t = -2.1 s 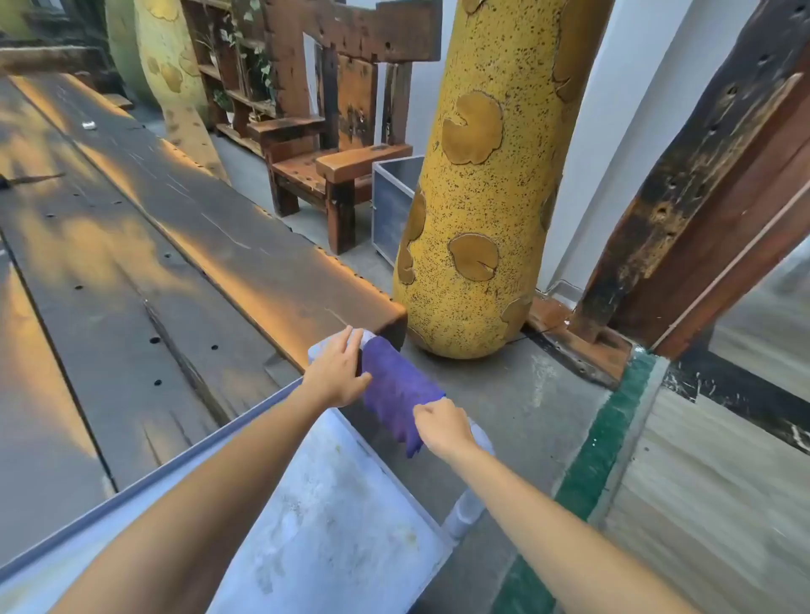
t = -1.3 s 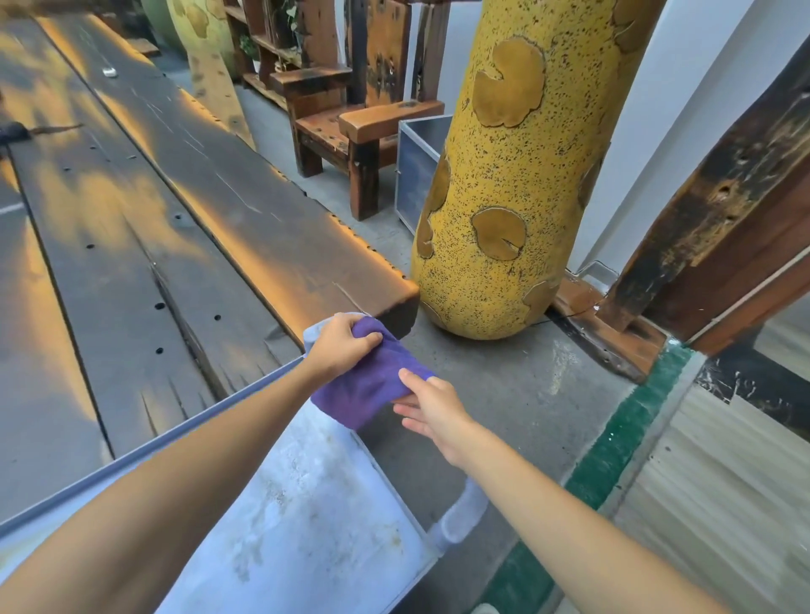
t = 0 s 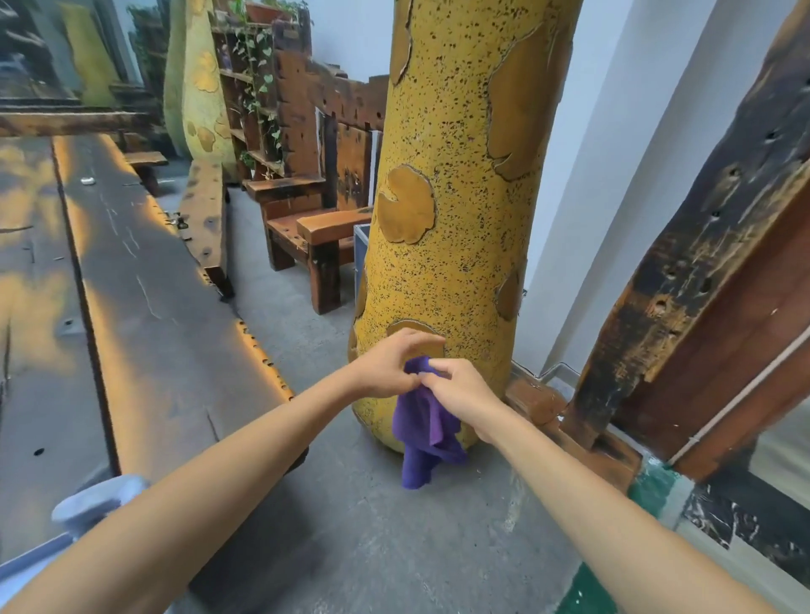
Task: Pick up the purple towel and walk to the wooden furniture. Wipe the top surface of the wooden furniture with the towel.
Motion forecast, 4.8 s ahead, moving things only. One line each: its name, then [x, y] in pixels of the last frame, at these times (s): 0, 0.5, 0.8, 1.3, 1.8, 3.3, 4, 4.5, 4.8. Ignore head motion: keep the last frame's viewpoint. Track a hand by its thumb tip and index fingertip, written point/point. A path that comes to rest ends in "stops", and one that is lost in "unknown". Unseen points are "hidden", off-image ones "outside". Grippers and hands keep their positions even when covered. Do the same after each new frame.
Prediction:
purple towel: [424, 424] [380, 308] [346, 287] [311, 248] [302, 217] [268, 151] [259, 144] [262, 116] [275, 110]
left hand: [414, 378]/[440, 348] [390, 288]/[390, 286] [346, 265]/[340, 263] [297, 237]/[306, 233] [297, 202]/[300, 204] [260, 134]/[255, 141] [255, 126]/[250, 133] [255, 108]/[254, 107] [270, 96]/[272, 93]
right hand: [422, 375]/[414, 384] [397, 298]/[393, 284] [371, 260]/[363, 253] [316, 223]/[309, 223] [304, 190]/[296, 189] [290, 151]/[285, 151] [274, 137]/[276, 135] [279, 112]/[279, 111] [293, 95]/[292, 95]

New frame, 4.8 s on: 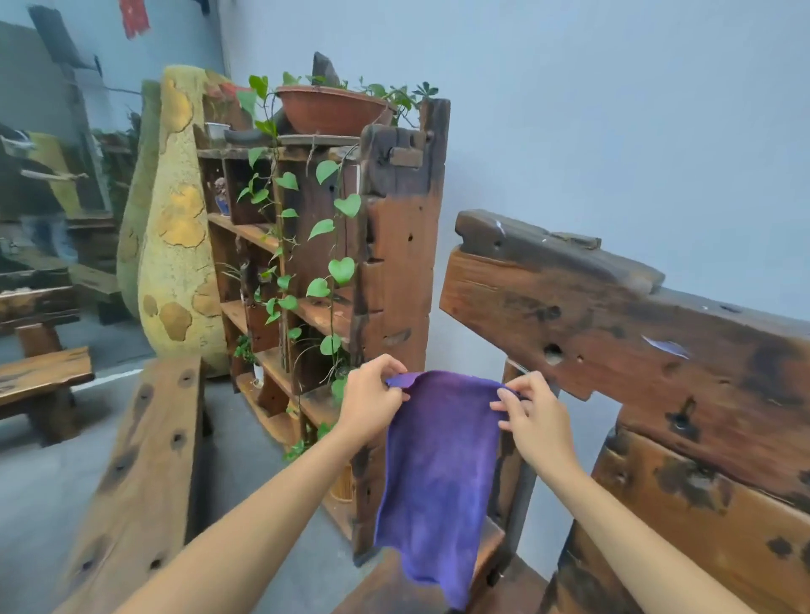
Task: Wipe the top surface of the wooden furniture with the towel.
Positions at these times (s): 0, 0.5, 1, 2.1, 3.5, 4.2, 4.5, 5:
purple towel: [439, 479] [473, 300] [501, 258] [478, 316] [558, 308] [451, 314] [448, 288] [453, 276]
left hand: [401, 397]/[409, 380] [444, 266]/[453, 254] [481, 181]/[487, 168] [469, 246]/[465, 245] [490, 203]/[500, 216] [465, 208]/[479, 223] [428, 225]/[447, 244] [457, 217]/[468, 234]
right hand: [507, 391]/[508, 396] [525, 266]/[520, 262] [490, 187]/[501, 182] [462, 325]/[459, 318] [580, 286]/[609, 270] [436, 289]/[456, 287] [442, 256]/[460, 249] [459, 225]/[472, 218]

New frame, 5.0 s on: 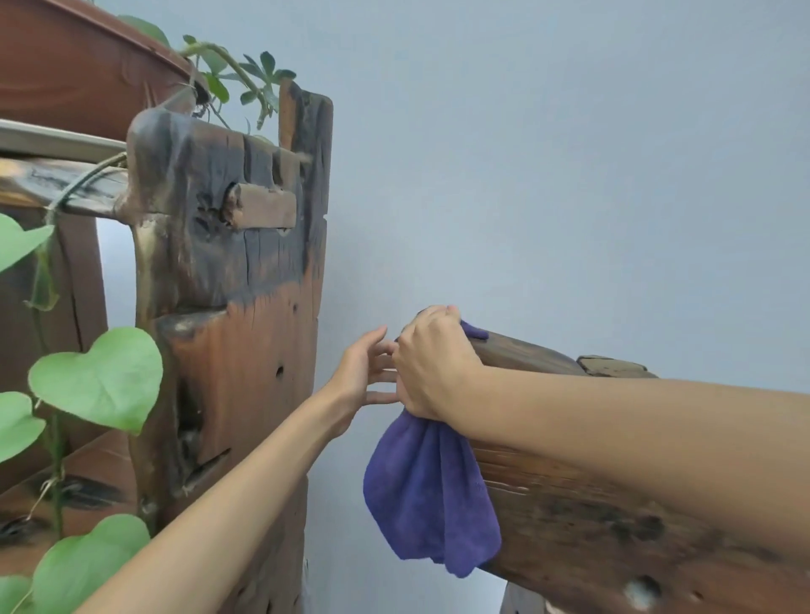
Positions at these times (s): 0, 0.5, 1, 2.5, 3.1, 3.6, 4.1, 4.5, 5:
purple towel: [430, 479] [415, 470] [587, 519] [703, 559] outside [667, 565] outside outside outside
left hand: [389, 330]/[411, 359] [425, 351]/[424, 346] [601, 392]/[633, 372] [666, 372]/[620, 358] [646, 378]/[618, 368] [652, 383]/[623, 370] [659, 378]/[626, 374] [661, 382]/[624, 374] [669, 384]/[626, 378]
right hand: [413, 356]/[434, 338] [426, 379]/[437, 334] [636, 450]/[629, 405] [699, 497]/[736, 454] outside [660, 559]/[651, 549] [799, 441]/[778, 448] outside [778, 443]/[761, 464]

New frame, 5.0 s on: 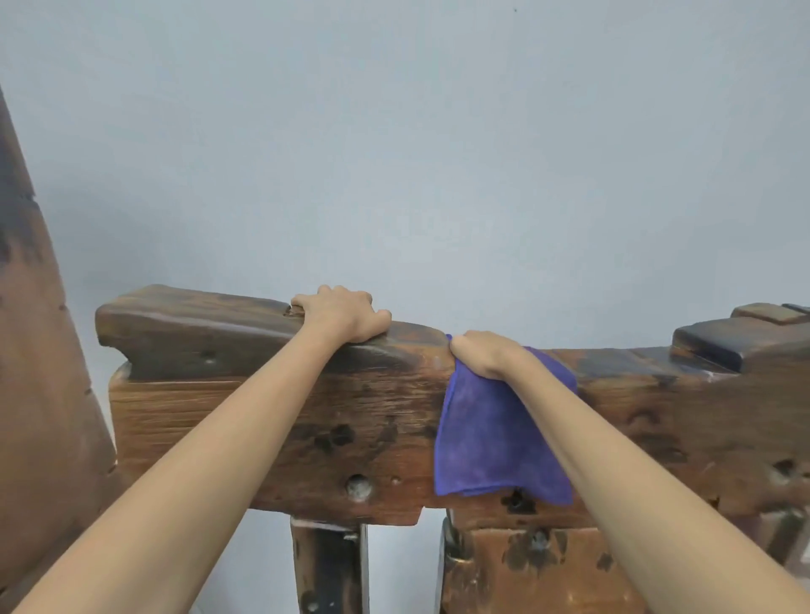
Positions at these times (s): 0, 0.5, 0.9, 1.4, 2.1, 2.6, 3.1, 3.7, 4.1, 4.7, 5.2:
purple towel: [494, 424] [501, 451] [492, 460] [550, 431] [635, 417] [642, 437] [607, 449] [619, 470] [674, 433] [622, 447] [644, 423]
left hand: [376, 313]/[360, 315] [377, 316]/[362, 317] [442, 333]/[422, 333] [467, 348]/[438, 347] [516, 344]/[505, 362] [511, 343]/[502, 358] [505, 332]/[490, 345] [503, 340]/[490, 350] [503, 340]/[492, 349] [501, 324]/[496, 359] [418, 312]/[394, 337]
right hand: [459, 345]/[456, 365] [476, 356]/[481, 383] [470, 375]/[461, 385] [522, 345]/[518, 357] [597, 337]/[602, 360] [653, 351]/[635, 357] [608, 409]/[630, 377] [601, 461]/[600, 449] [624, 347]/[616, 369] [569, 373]/[557, 372] [592, 334]/[586, 348]

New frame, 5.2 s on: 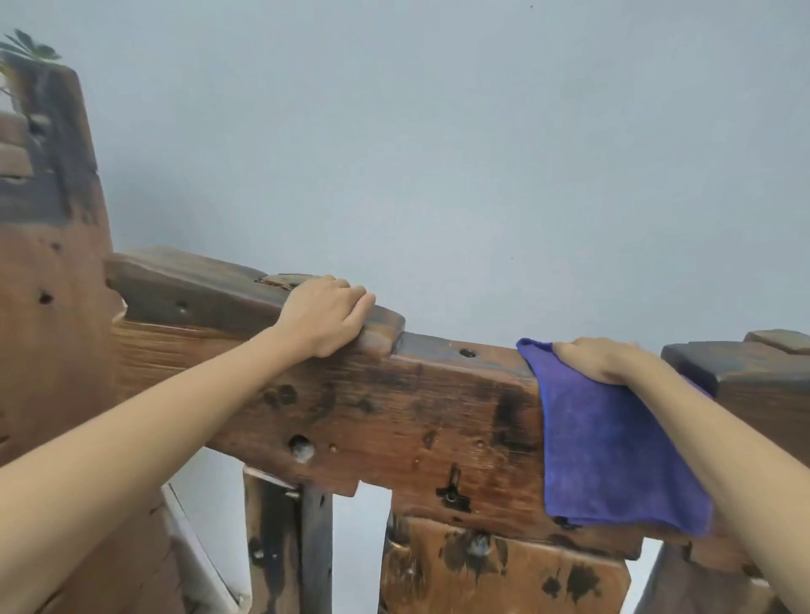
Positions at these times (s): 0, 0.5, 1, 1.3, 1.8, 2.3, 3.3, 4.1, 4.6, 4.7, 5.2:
purple towel: [610, 443] [482, 410] [464, 433] [463, 434] [448, 417] [430, 403] [603, 479] [608, 462] [598, 477] [596, 482] [606, 492]
left hand: [369, 291]/[346, 313] [364, 288]/[346, 316] [368, 292]/[351, 316] [362, 294]/[346, 325] [359, 292]/[344, 324] [357, 285]/[355, 281] [530, 357]/[493, 361] [543, 349]/[522, 357] [547, 353]/[524, 359] [548, 353]/[524, 360] [556, 353]/[528, 358]
right hand: [564, 340]/[564, 356] [419, 323]/[416, 340] [410, 339]/[416, 350] [409, 334]/[410, 355] [413, 308]/[408, 334] [358, 288]/[337, 301] [586, 387]/[577, 371] [589, 356]/[583, 373] [591, 362]/[586, 370] [591, 365]/[587, 367] [589, 398]/[589, 366]

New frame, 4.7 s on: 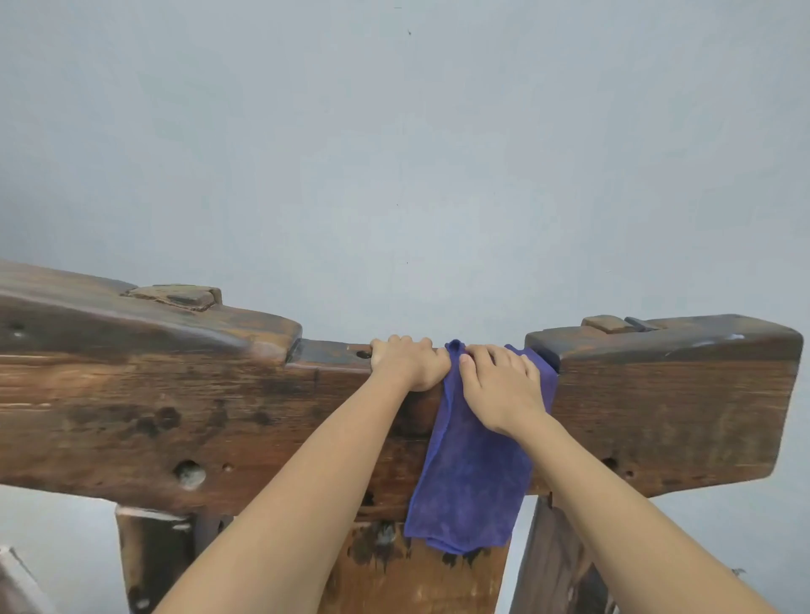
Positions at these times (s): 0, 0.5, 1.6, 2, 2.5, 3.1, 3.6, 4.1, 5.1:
purple towel: [478, 456] [485, 463] [618, 494] [653, 447] [536, 442] [487, 458] [513, 521] [593, 504] [696, 459]
left hand: [435, 349]/[418, 356] [442, 348]/[421, 354] [466, 350]/[440, 368] [462, 350]/[441, 368] [456, 352]/[437, 366] [452, 345]/[432, 358] [450, 348]/[437, 364] [451, 347]/[437, 366] [520, 337]/[504, 358]
right hand: [469, 356]/[468, 358] [467, 384]/[469, 356] [582, 466]/[560, 440] [621, 401]/[603, 368] [523, 368]/[519, 343] [456, 415]/[478, 366] [473, 503]/[450, 476] [555, 488]/[532, 464] [707, 422]/[726, 392]

